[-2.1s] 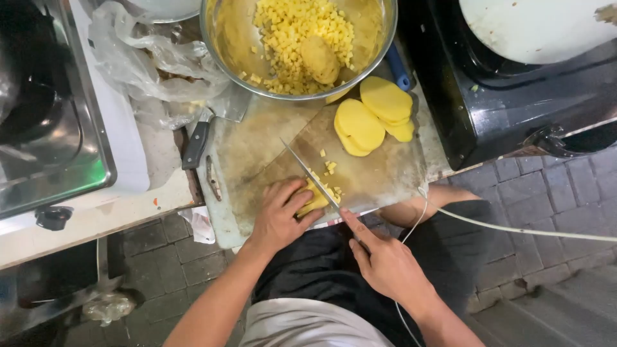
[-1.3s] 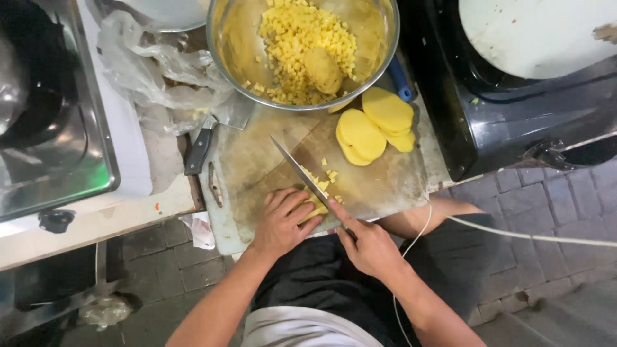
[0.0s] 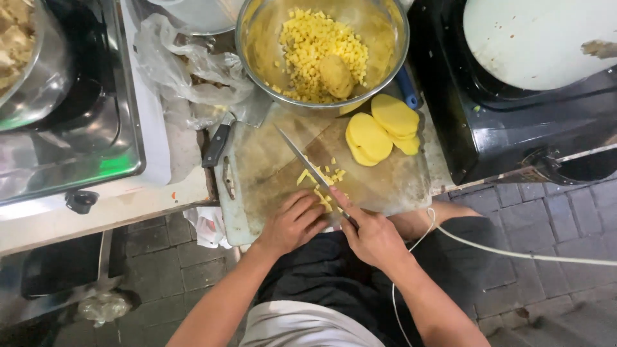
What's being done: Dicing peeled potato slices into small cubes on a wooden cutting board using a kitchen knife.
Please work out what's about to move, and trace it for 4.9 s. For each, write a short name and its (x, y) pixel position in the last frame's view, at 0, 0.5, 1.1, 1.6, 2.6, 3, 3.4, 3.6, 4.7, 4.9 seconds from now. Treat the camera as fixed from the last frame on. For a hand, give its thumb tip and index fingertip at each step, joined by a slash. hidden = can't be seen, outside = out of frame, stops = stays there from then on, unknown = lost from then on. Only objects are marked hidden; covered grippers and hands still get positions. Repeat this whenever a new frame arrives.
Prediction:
large kitchen knife with brown handle: (321, 181) (334, 189) (325, 197) (321, 199) (316, 197) (317, 198) (309, 191) (310, 191) (306, 185) (305, 198)
left hand: (331, 219)/(327, 210) (306, 180)/(307, 174) (303, 194)/(310, 188) (323, 214)/(313, 203) (323, 216)/(314, 209) (317, 209)/(313, 208) (317, 214)/(309, 212) (316, 221)/(308, 212) (317, 217)/(309, 214) (314, 222)/(308, 217)
right hand: (347, 223)/(335, 190) (355, 234)/(349, 199) (349, 242)/(338, 204) (347, 245)/(334, 209) (343, 241)/(331, 209) (342, 242)/(329, 210) (332, 226)/(322, 194) (335, 235)/(325, 199) (335, 226)/(321, 195) (334, 240)/(320, 208)

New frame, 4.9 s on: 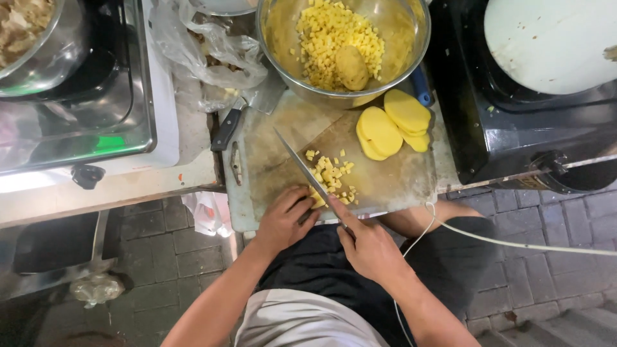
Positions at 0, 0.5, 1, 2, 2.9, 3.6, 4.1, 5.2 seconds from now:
large kitchen knife with brown handle: (316, 185) (310, 185) (314, 182) (316, 178) (356, 202) (417, 228) (411, 221) (405, 237)
bunch of potato strips and cubes: (329, 180) (328, 177) (327, 180) (330, 176) (337, 183) (334, 183) (347, 178) (354, 188)
left hand: (323, 210)/(317, 204) (324, 202)/(319, 197) (318, 211)/(311, 204) (315, 197)/(316, 198) (370, 232)/(381, 193) (326, 230)/(305, 156) (364, 196)/(334, 142) (367, 202)/(369, 175)
right hand: (343, 228)/(331, 196) (335, 226)/(322, 198) (341, 226)/(327, 195) (334, 218)/(325, 190) (379, 237)/(397, 231) (438, 264)/(430, 246) (432, 256)/(421, 241) (425, 270)/(417, 257)

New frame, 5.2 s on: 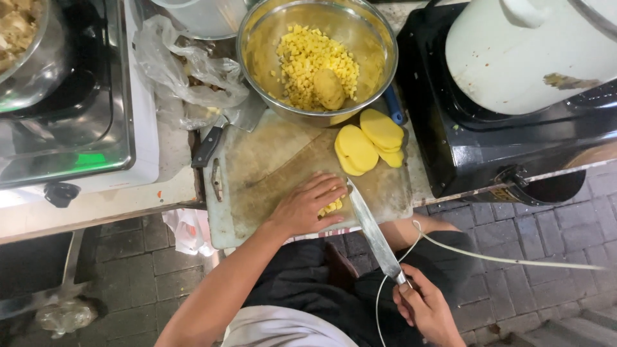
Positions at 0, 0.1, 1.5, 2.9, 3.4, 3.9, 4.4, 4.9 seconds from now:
large kitchen knife with brown handle: (383, 251) (373, 247) (312, 217) hidden (380, 276) (346, 271) (326, 255) (322, 251)
bunch of potato strips and cubes: (331, 203) (329, 199) (311, 197) hidden hidden hidden hidden hidden
left hand: (343, 216)/(346, 190) (340, 216)/(332, 177) (319, 190)/(321, 179) (318, 9)/(298, 18) (279, 55)/(304, 9) (311, 229)/(308, 199) (305, 222)/(302, 198) (313, 223)/(309, 204)
right hand: (402, 283)/(394, 271) (390, 275)/(381, 266) (301, 257)/(301, 246) unknown

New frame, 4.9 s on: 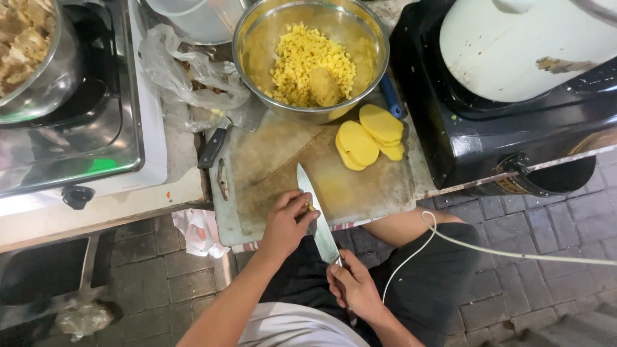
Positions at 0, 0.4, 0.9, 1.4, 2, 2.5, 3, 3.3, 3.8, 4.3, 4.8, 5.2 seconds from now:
large kitchen knife with brown handle: (325, 241) (336, 172) (418, 229) (389, 245) (383, 238) (383, 238) (384, 242) (388, 244) (385, 242) (381, 239) (386, 239) (363, 243)
few leftover potato cubes: (309, 204) (324, 129) hidden hidden hidden hidden hidden hidden hidden hidden hidden hidden
stack of peeled potato slices: (381, 123) (381, 123) (381, 123) (384, 133) (395, 137) (386, 139) (375, 137) (361, 144) (361, 148) (363, 151) (372, 147) (311, 197)
small peeled potato slice: (393, 150) (393, 150) (393, 150) (393, 150) (393, 150) (403, 144) (399, 138) (387, 145) (382, 145) (374, 150) (366, 144) (361, 139)
left hand: (315, 214)/(310, 196) (326, 137)/(325, 117) (297, 48)/(301, 42) (378, 159)/(389, 128) (386, 161)/(400, 125) (389, 156)/(394, 137) (385, 146)/(389, 133) (367, 151)/(394, 136) (366, 145)/(382, 139) (366, 141)/(375, 138) (372, 155)/(370, 130) (307, 194)/(293, 177)
right hand: (332, 264)/(330, 267) (337, 221)/(338, 229) (408, 268)/(411, 263) (376, 281)/(381, 270) (373, 274)/(376, 266) (373, 273)/(374, 265) (372, 274)/(377, 268) (378, 274)/(383, 268) (374, 272)/(380, 264) (371, 270)/(375, 262) (375, 272)/(378, 264) (371, 276)/(372, 247)

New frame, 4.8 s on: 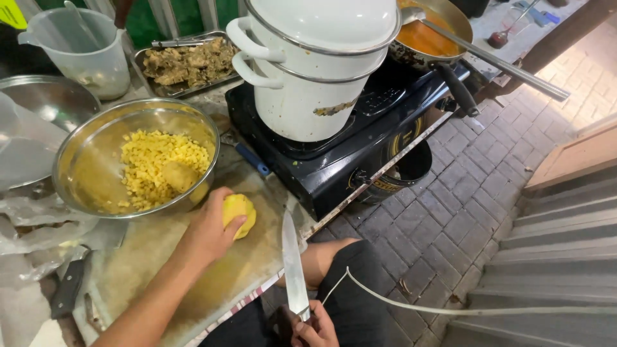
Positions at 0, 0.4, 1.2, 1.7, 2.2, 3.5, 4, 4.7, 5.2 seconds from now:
large kitchen knife with brown handle: (296, 284) (272, 300) (255, 302) (252, 296) (255, 296) (239, 288) (231, 283) (231, 282) (235, 290)
stack of peeled potato slices: (237, 212) (207, 280) (213, 285) (207, 279) (207, 277) (208, 284) (205, 283) (207, 283) (202, 283)
left hand: (240, 218)/(232, 197) (199, 279)/(182, 268) (235, 299)/(203, 263) (227, 291)/(211, 278) (225, 287)/(212, 273) (228, 295)/(208, 277) (225, 295)/(205, 274) (225, 303)/(206, 284) (221, 296)/(201, 282)
right hand: (296, 322)/(299, 312) (289, 329)/(283, 300) (273, 338)/(262, 303) (278, 332)/(265, 299) (278, 330)/(263, 298) (268, 319)/(251, 288) (260, 313)/(243, 288) (258, 311)/(241, 282) (267, 321)/(248, 293)

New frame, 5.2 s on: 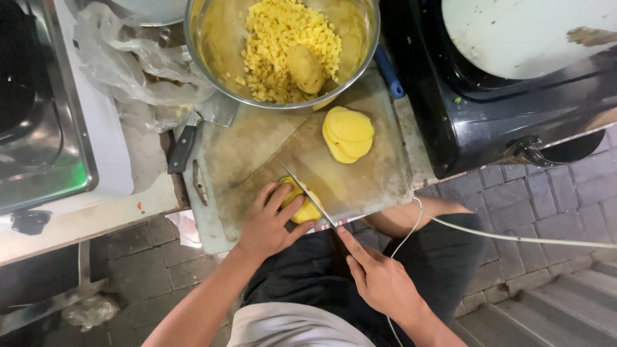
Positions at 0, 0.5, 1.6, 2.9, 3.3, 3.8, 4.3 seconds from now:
large kitchen knife with brown handle: (328, 218) (313, 195) (357, 205) (325, 222) (316, 214) (316, 210) (322, 196)
stack of peeled potato slices: (300, 200) (299, 193) (295, 191) (314, 148) stops
small bunch of potato strips: hidden hidden (342, 184) (306, 205) (302, 203) (298, 200) (299, 205)
left hand: (316, 222)/(301, 200) (316, 219)/(302, 198) (312, 218)/(297, 196) (299, 218)/(309, 198) (303, 221)/(311, 199) (309, 221)/(312, 204) (307, 220)/(311, 208)
right hand: (350, 261)/(341, 228) (334, 236)/(328, 204) (376, 244)/(367, 225) (348, 250)/(335, 237) (344, 238)/(329, 227) (347, 232)/(331, 224) (351, 226)/(338, 212)

